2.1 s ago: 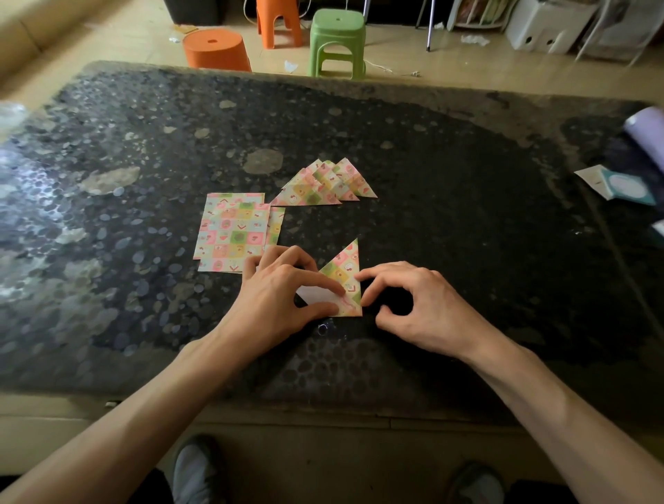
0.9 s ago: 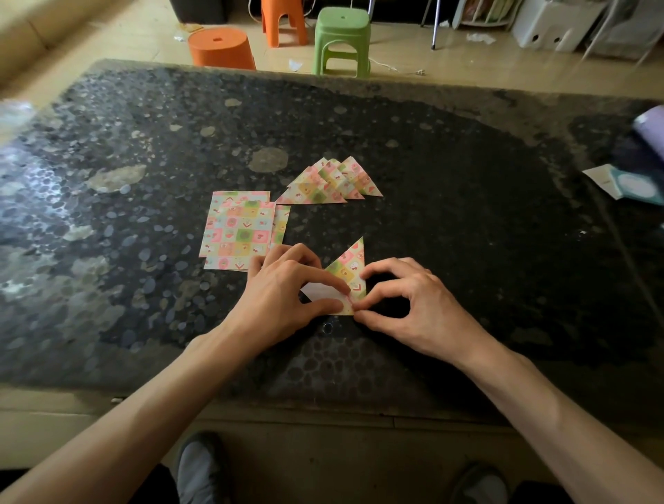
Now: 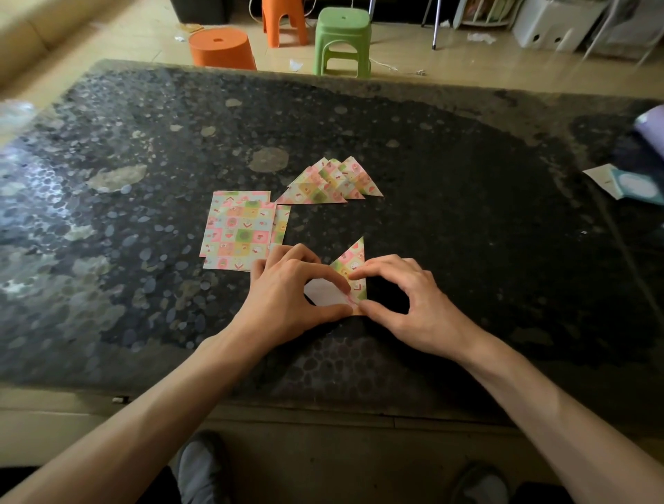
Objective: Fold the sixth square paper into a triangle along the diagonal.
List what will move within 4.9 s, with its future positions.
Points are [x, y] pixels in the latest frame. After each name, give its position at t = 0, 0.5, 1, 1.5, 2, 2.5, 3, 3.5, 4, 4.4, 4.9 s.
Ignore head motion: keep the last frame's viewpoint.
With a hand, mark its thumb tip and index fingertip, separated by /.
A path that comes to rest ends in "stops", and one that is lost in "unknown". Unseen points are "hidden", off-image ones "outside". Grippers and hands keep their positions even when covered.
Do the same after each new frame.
patterned origami paper with white back: [341, 285] [342, 285] [342, 285] [343, 284] [341, 285] [343, 283] [343, 286] [349, 290] [350, 287] [355, 279] [353, 279]
left hand: [358, 307]/[351, 287] [355, 305]/[348, 284] [360, 304]/[348, 284] [354, 307]/[351, 285] [339, 307]/[350, 288] [332, 291]/[339, 264] [334, 307]/[337, 251] [332, 314]/[335, 246] [331, 313]/[325, 284] [333, 311]/[350, 289] [345, 319]/[353, 294]
right hand: [357, 304]/[349, 276] [350, 306]/[344, 259] [345, 301]/[345, 254] [341, 301]/[341, 257] [357, 308]/[343, 258] [363, 306]/[346, 264] [336, 303]/[348, 263] [373, 262]/[375, 243] [362, 269]/[362, 249] [386, 274]/[373, 266] [384, 283]/[371, 272]

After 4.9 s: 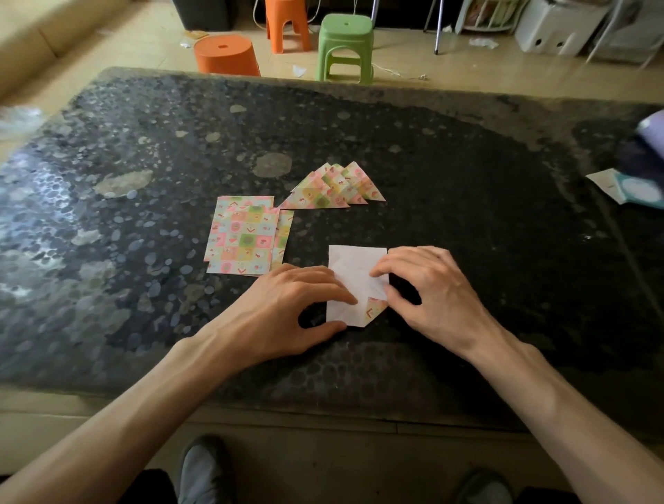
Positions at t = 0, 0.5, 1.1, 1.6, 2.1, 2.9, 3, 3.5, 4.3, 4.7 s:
left hand: [347, 323]/[356, 298] [347, 311]/[343, 311] [350, 320]/[349, 305] [346, 289]/[329, 297] [342, 286]/[322, 300] [341, 285]/[319, 297] stops
right hand: [387, 288]/[373, 277] [379, 318]/[381, 291] [376, 313]/[371, 304] [377, 291]/[383, 289] [370, 290]/[380, 294] [368, 289]/[380, 292] [369, 288]/[381, 293] [368, 287]/[380, 290] [367, 287]/[380, 288] [365, 289]/[364, 285]

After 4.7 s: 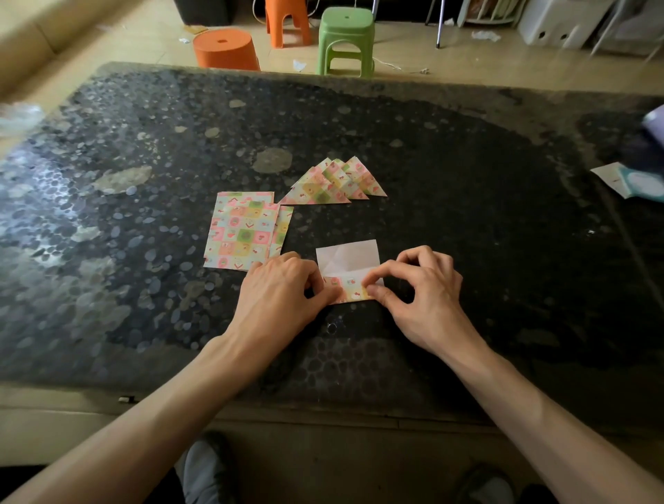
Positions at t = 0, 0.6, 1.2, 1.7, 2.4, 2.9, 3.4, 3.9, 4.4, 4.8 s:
left hand: [340, 283]/[316, 292] [339, 288]/[338, 282] [339, 296]/[337, 279] [340, 296]/[337, 279] [334, 297]/[339, 280] [337, 298]/[337, 279] [347, 295]/[336, 278] [353, 294]/[336, 280] [356, 289]/[336, 277] [367, 295]/[336, 279]
right hand: [366, 285]/[365, 281] [354, 290]/[367, 282] [349, 293]/[367, 283] [332, 296]/[368, 281] [328, 296]/[370, 282] [330, 293]/[370, 283] [338, 292]/[370, 281] [351, 291]/[372, 280] [356, 290]/[373, 280] [366, 290]/[372, 276]

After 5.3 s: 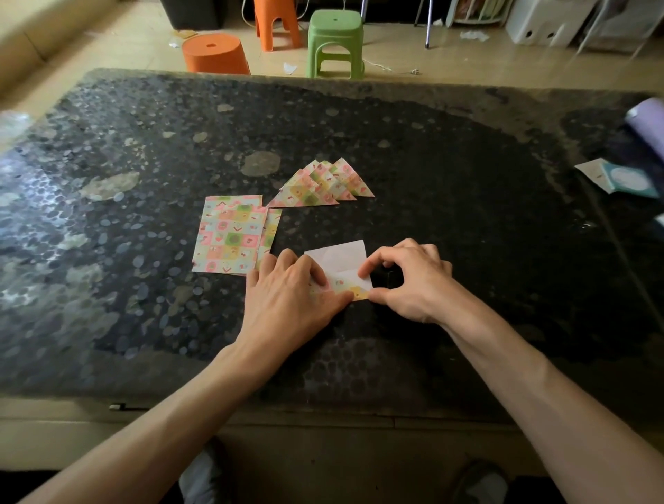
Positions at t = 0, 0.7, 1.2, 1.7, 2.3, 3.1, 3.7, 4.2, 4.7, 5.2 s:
patterned origami paper with white back: [338, 272] [337, 276] [347, 261] [347, 267] [342, 283] stops
left hand: [354, 292]/[323, 281] [315, 300]/[326, 282] [337, 302]/[337, 280] [320, 280]/[329, 272] [331, 316]/[327, 296] [327, 291]/[319, 293] [327, 291]/[313, 295] [325, 285]/[309, 294] stops
right hand: [365, 291]/[360, 273] [351, 261]/[353, 255] [356, 276]/[368, 248] [364, 284]/[355, 263] [350, 299]/[339, 288] [352, 276]/[357, 282] [350, 277]/[357, 265] [351, 277]/[350, 271] [349, 278]/[345, 273] [348, 282]/[344, 277]

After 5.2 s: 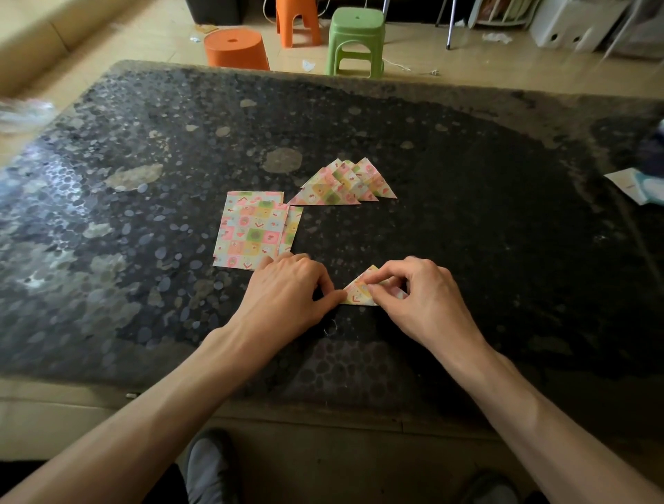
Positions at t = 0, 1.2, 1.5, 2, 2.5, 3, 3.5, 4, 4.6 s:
left hand: [349, 289]/[327, 294] [345, 294]/[328, 284] [314, 280]/[317, 273] [349, 295]/[329, 289] [342, 295]/[336, 287] [348, 292]/[339, 291] [355, 297]/[338, 292] [355, 292]/[366, 291] [371, 295]/[368, 291]
right hand: [369, 284]/[366, 279] [349, 299]/[370, 285] [349, 300]/[370, 285] [341, 299]/[369, 282] [339, 300]/[368, 280] [344, 299]/[366, 279] [353, 300]/[366, 279] [357, 300]/[372, 282] [364, 304]/[380, 290]

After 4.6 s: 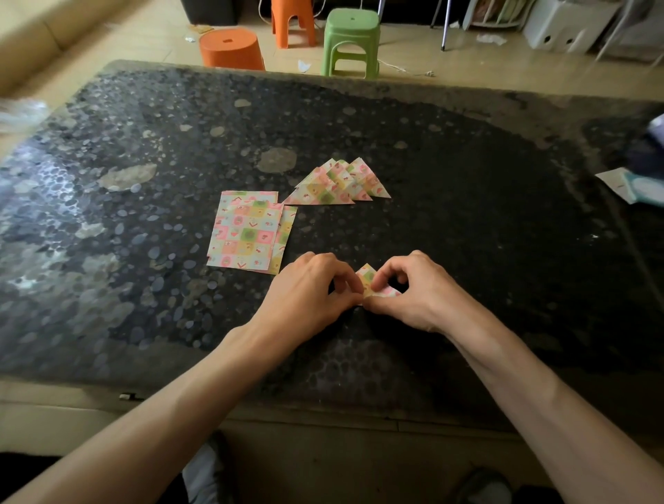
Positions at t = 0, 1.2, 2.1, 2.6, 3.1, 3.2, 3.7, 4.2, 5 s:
patterned origami paper with white back: [368, 284] [371, 287] [370, 289] [372, 290] [374, 290] [374, 290] [374, 290] [375, 291] [370, 251]
left hand: [365, 293]/[362, 290] [374, 292]/[383, 286] [381, 297]/[380, 287] [389, 298]/[378, 286] [393, 295]/[378, 284] [394, 295]/[377, 284] [379, 292]/[377, 285] [380, 293]/[373, 283] [352, 249]/[359, 246]
right hand: [358, 302]/[374, 288] [371, 295]/[388, 289] [382, 302]/[393, 298] [384, 297]/[392, 286] [389, 300]/[396, 282] [391, 300]/[397, 282] [405, 306]/[402, 279] [394, 299]/[397, 277] [379, 275]/[393, 248]

